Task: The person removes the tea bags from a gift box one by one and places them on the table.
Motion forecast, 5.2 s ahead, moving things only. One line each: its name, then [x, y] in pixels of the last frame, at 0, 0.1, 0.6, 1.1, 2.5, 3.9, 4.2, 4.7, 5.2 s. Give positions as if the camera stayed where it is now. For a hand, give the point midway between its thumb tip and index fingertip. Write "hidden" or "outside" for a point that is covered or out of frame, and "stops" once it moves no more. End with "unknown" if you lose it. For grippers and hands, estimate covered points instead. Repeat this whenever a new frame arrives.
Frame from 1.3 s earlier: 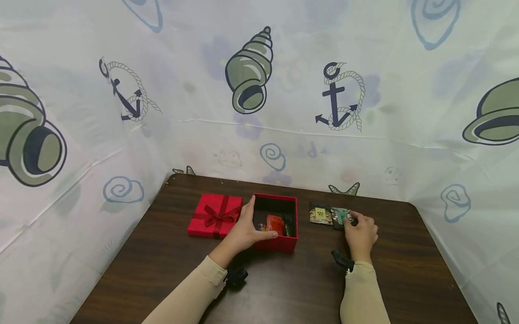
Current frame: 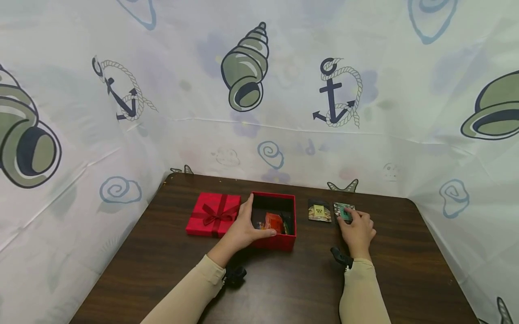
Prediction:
red-orange tea bag: [275, 222] [275, 222] [275, 222] [275, 222] [275, 222] [265, 222] [265, 224] [267, 223] [263, 220]
right hand: [336, 213] [335, 213] [344, 211] [345, 208] [263, 211] [254, 212] [253, 216] [257, 215] [253, 205]

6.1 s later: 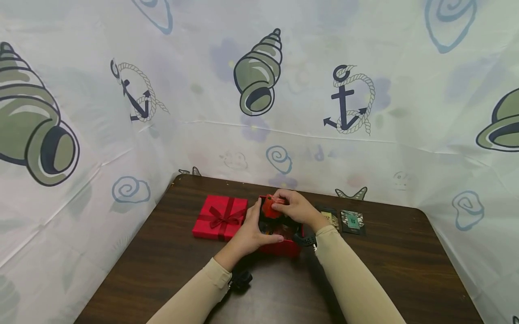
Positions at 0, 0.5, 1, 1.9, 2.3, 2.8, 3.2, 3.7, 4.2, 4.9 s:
red-orange tea bag: [272, 209] [276, 206] [278, 213] [293, 219] [330, 215] [373, 220] [401, 227] [392, 230] [383, 228] [382, 225]
right hand: [264, 207] [270, 202] [273, 210] [291, 215] [328, 212] [369, 215] [400, 223] [392, 230] [375, 230] [366, 225]

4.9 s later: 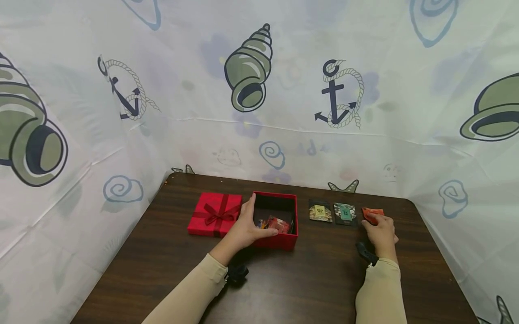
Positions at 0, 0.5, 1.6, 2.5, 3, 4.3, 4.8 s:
right hand: [358, 217] [358, 216] [373, 205] [287, 193] [258, 190] [259, 215] [258, 213]

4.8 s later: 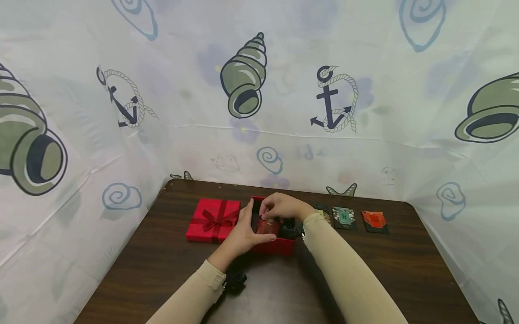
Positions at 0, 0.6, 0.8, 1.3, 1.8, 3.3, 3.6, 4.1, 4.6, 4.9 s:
pink tea bag: [268, 227] [267, 219] [267, 214] [264, 215] [270, 218] [311, 249] [311, 251] [316, 251] [316, 248] [317, 245]
right hand: [256, 218] [257, 204] [258, 199] [255, 206] [265, 214] [307, 239] [303, 244] stops

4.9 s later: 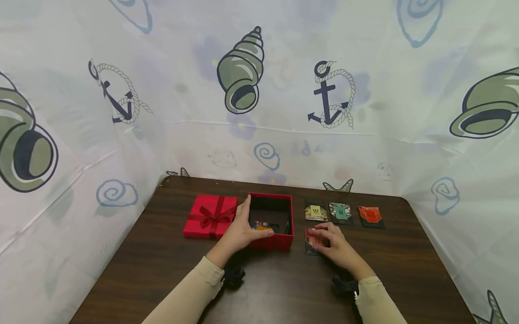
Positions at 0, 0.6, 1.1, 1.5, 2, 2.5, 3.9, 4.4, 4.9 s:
right hand: [304, 240] [305, 239] [308, 232] [311, 229] [319, 225] [313, 224] [255, 194] [253, 203] [249, 209]

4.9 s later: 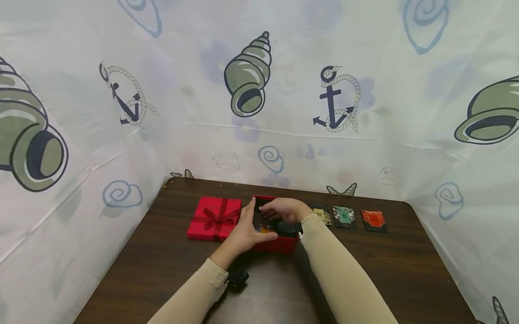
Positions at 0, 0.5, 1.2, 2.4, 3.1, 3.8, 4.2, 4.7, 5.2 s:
amber-label patterned tea bag: [264, 229] [264, 229] hidden [260, 215] [262, 209] [291, 217] [304, 229] [323, 247] [348, 241]
right hand: [253, 211] [250, 224] [251, 232] [254, 207] [261, 201] [285, 213] [300, 224] [321, 240] [347, 236]

